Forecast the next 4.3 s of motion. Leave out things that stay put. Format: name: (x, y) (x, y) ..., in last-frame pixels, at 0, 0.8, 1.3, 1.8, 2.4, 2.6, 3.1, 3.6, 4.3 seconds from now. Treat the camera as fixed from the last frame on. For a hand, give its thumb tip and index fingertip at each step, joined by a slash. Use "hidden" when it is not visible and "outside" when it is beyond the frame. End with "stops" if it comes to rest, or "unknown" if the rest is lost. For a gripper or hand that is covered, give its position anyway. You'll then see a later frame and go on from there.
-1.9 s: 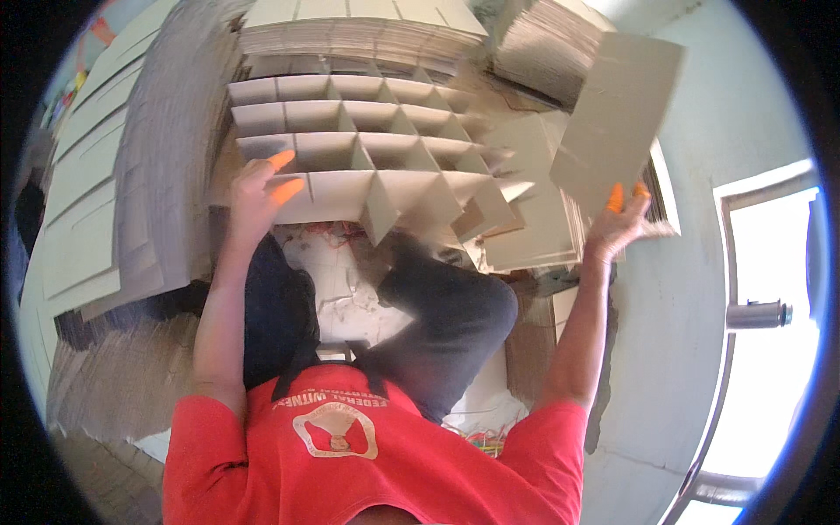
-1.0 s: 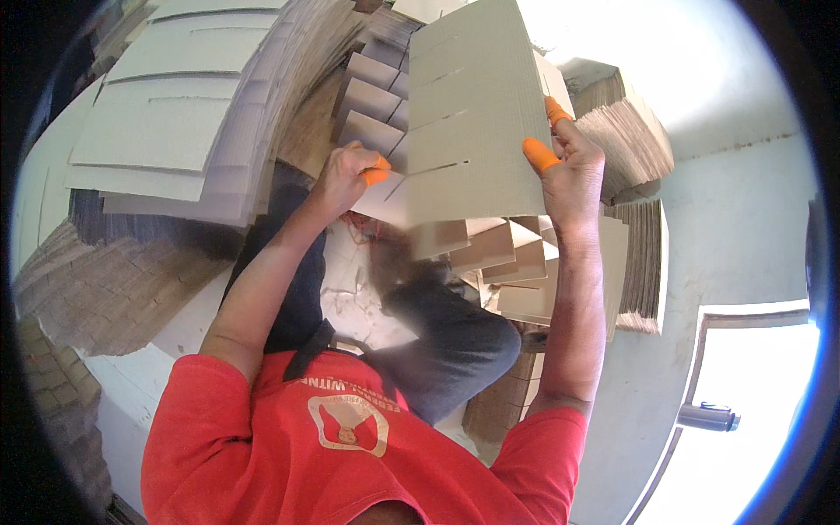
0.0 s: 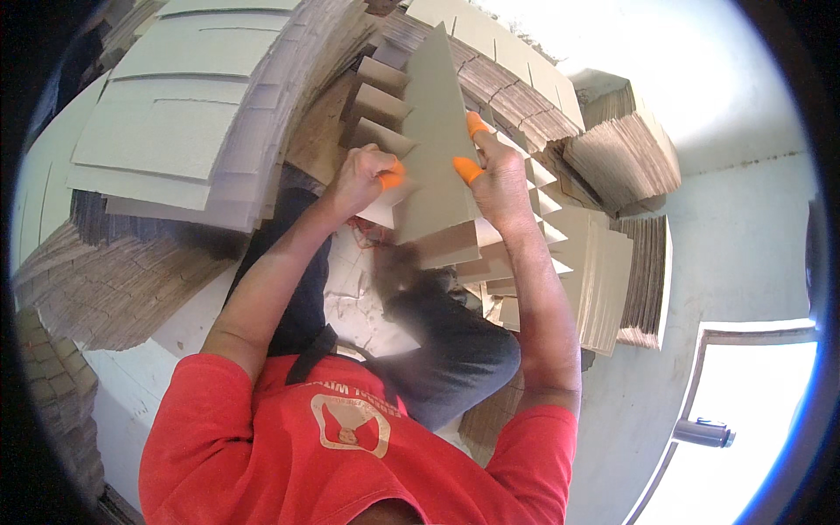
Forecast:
cardboard divider grid: (440, 171) (448, 172) (470, 185) outside outside hidden hidden hidden hidden
short slotted cardboard sheet: (437, 144) (400, 150) hidden hidden hidden hidden hidden hidden hidden
short slotted cardboard sheet: hidden hidden hidden (555, 273) (555, 273) (555, 273) (545, 264) (646, 227) (593, 204)
left hand: (396, 179)/(399, 171) (418, 192)/(455, 148) (487, 150)/(500, 149) (579, 14)/(564, 8) outside outside (464, 155)/(460, 151) (486, 133)/(501, 117) (518, 76)/(524, 76)
right hand: (456, 164)/(465, 128) (491, 190)/(509, 183) (512, 236)/(557, 212) (605, 296)/(630, 287) (572, 322)/(585, 311) (585, 303)/(596, 297) (573, 292)/(580, 288) (620, 280)/(633, 276) (577, 228)/(576, 224)

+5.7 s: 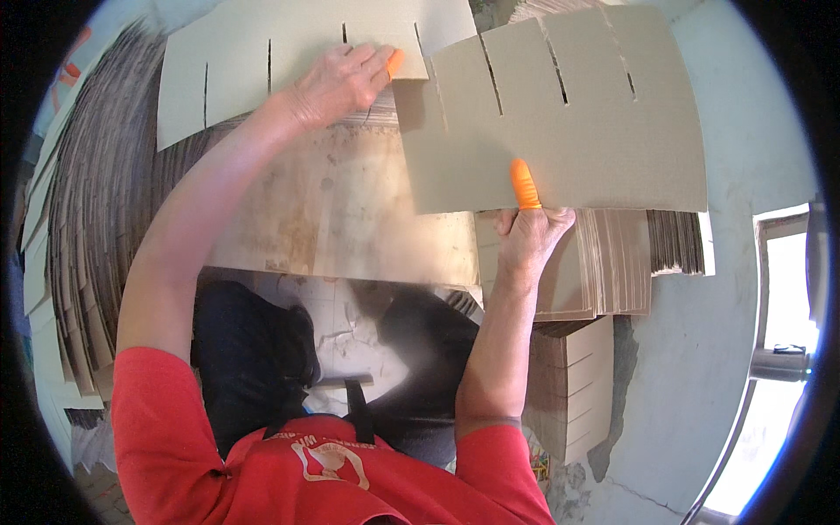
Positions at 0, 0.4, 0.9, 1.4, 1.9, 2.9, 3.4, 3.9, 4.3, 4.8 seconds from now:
short slotted cardboard sheet: (554, 115) (564, 111) (532, 105) (525, 110) (533, 109) (494, 114) (495, 110) (494, 108) (484, 120) (466, 118)
long slotted cardboard sheet: (315, 55) (308, 135) (323, 180) (321, 182) (333, 201) hidden hidden hidden hidden hidden
long slotted cardboard sheet: hidden (313, 23) (313, 23) (312, 25) (320, 67) (331, 169) (328, 172) (337, 211) hidden hidden
long slotted cardboard sheet: hidden hidden hidden hidden hidden (289, 30) (269, 44) (297, 85) (317, 166) (334, 180)
long slotted cardboard sheet: hidden hidden hidden hidden hidden hidden hidden hidden (315, 33) (279, 35)
left hand: (365, 81)/(378, 66) (391, 188)/(406, 171) (389, 67)/(388, 10) (355, 21)/(380, 7) (372, 108)/(393, 89) (355, 38)/(358, 18) (368, 26)/(381, 8) (373, 114)/(385, 97) (404, 226)/(414, 191) (346, 41)/(352, 26)
right hand: (527, 173)/(515, 172) (519, 186)/(512, 168) (484, 195)/(474, 171) (480, 192)/(465, 178) (474, 181)/(463, 171) (473, 191)/(458, 177) (479, 190)/(459, 169) (474, 189)/(464, 176) (483, 192)/(472, 177) (469, 184)/(462, 196)

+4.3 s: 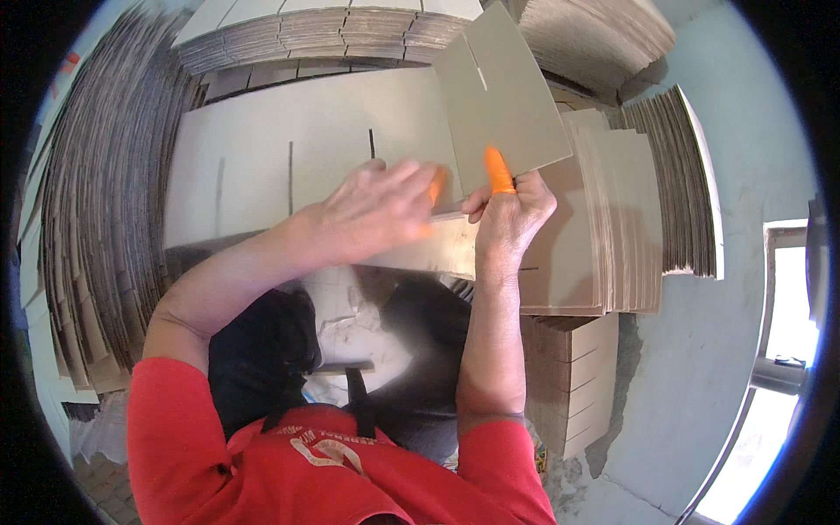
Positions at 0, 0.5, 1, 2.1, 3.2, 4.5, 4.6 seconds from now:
short slotted cardboard sheet: (499, 105) (476, 98) (482, 102) (490, 103) (460, 332) stops
long slotted cardboard sheet: (322, 147) (339, 163) (342, 160) (336, 198) hidden hidden hidden
long slotted cardboard sheet: (322, 8) (284, 12) (254, 13) (288, 56) (337, 212) hidden hidden
cardboard divider grid: hidden hidden hidden hidden (336, 172) (312, 205) (310, 206)
short slotted cardboard sheet: hidden hidden hidden hidden (547, 215) (477, 182) (475, 176)
left hand: (412, 212)/(425, 176) (355, 19)/(362, 4) outside (393, 91)/(397, 84) (317, 139)/(296, 72) (346, 206)/(341, 195) (347, 207)/(342, 196)
right hand: (498, 179)/(486, 163) (483, 171)/(475, 183) (487, 186)/(480, 186) (471, 166)/(532, 114) (545, 147)/(571, 120) (578, 170)/(605, 88) (576, 168)/(598, 88)

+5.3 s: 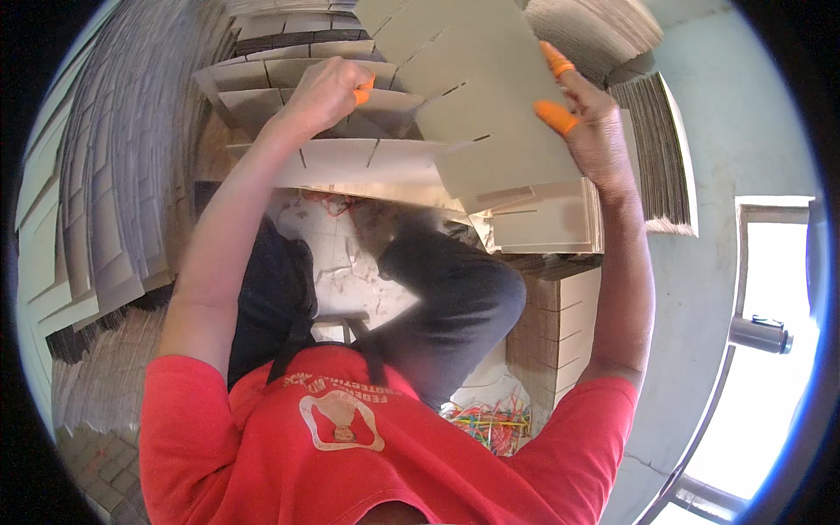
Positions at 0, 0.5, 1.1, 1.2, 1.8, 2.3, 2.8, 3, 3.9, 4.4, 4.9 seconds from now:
cardboard divider grid: (348, 125) (341, 119) (359, 111) (360, 109) (397, 121) (397, 121) (307, 113) (304, 117) (354, 104) (364, 106) (369, 108)
short slotted cardboard sheet: (479, 98) (460, 98) (405, 102) (403, 101) (435, 136) (435, 136) hidden hidden hidden hidden hidden
short slotted cardboard sheet: hidden hidden (547, 159) (547, 159) (547, 159) (612, 152) (449, 44) (405, 44) (357, 68) (351, 99) (357, 114)
left hand: (359, 94)/(356, 87) (339, 46)/(338, 33) (327, 59)/(328, 48) (324, 55)/(329, 37) (391, 57)/(400, 24) (327, 71)/(323, 39) (331, 152)/(333, 132) (334, 153)/(335, 142) (339, 145)/(340, 138) (335, 151)/(335, 140) (375, 177)/(387, 118)
right hand: (534, 109)/(545, 51) (525, 123)/(529, 77) (467, 166)/(449, 137) (456, 158)/(442, 128) (573, 183)/(595, 167) (621, 198)/(633, 199) (557, 87)/(572, 28) (509, 75)/(511, 18) (401, 86)/(404, 51) (391, 138)/(378, 114) (563, 170)/(586, 149)

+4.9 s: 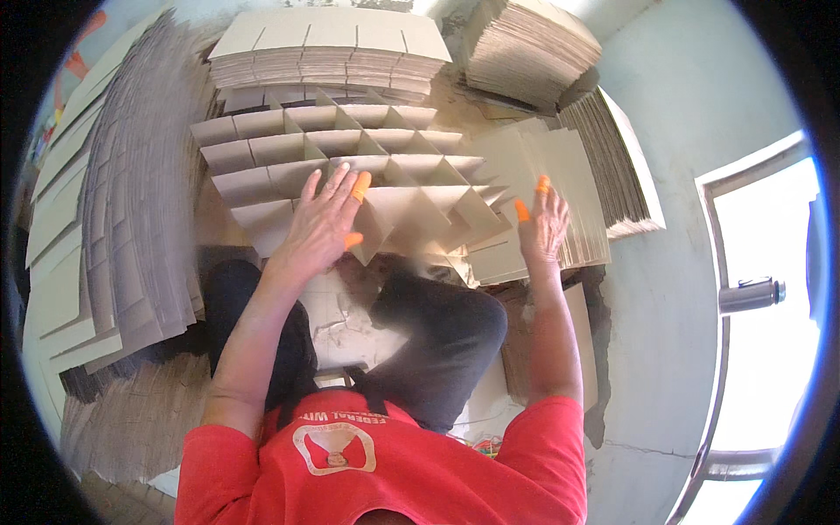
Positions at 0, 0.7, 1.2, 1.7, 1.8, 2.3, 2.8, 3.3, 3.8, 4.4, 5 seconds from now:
cardboard divider grid: (348, 171) (346, 175) (279, 180) (262, 185) (259, 184) (321, 174) (333, 177) (361, 201) (355, 186) outside (45, 170)
short slotted cardboard sheet: (505, 197) (576, 165) (259, 158) (228, 161) (231, 162) (258, 205) (259, 192) hidden hidden hidden hidden
left hand: (359, 231)/(364, 178) (256, 210)/(242, 180) (270, 212)/(268, 204) (271, 210)/(271, 205) (272, 211)/(272, 207) (280, 206)/(278, 200) (305, 209)/(316, 146) (321, 188)/(338, 144) (337, 186)/(346, 167) outside (100, 85)/(101, 84)
right hand: (525, 202)/(542, 178) (592, 209)/(610, 194) (442, 124)/(442, 68) (365, 120)/(355, 77) (362, 124)/(350, 82) (312, 207)/(299, 194) (386, 183)/(402, 163) (404, 228)/(422, 193) (420, 226)/(434, 201) (487, 221)/(509, 193) (531, 230)/(549, 210)

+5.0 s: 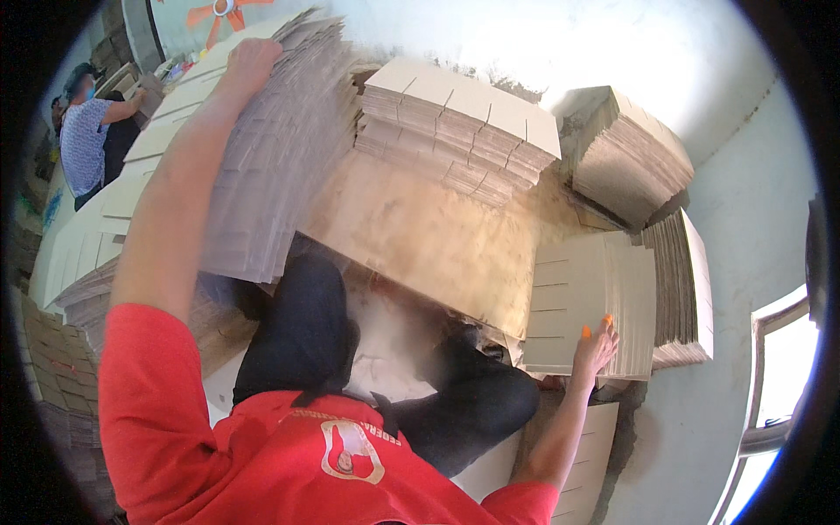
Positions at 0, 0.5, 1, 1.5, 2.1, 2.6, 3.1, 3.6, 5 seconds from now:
cardboard divider grid: (197, 92) (184, 102) (218, 84) (218, 84) hidden hidden hidden hidden hidden
short slotted cardboard sheet: (567, 302) (569, 305) (609, 225) (505, 198) (573, 205) (571, 208) (589, 203) (595, 204) (587, 204)
long slotted cardboard sheet: (466, 98) (466, 98) (466, 98) (466, 98) (471, 102) (470, 115) (457, 126) (460, 133) (464, 215)
left hand: (266, 57)/(267, 57) (274, 63)/(271, 58) (471, 128)/(456, 120) (469, 179)/(470, 178) (491, 139)/(493, 127) (495, 134)/(513, 129) (484, 155)/(488, 153) (481, 166)/(491, 161) (489, 146)/(491, 140)
right hand: (588, 332)/(610, 316) (597, 331)/(611, 315) (621, 283)/(633, 271) (534, 248)/(528, 238) (581, 265)/(577, 252) (576, 261)/(575, 244) (583, 259)/(578, 245) (585, 262)/(581, 244) (552, 260)/(554, 241)

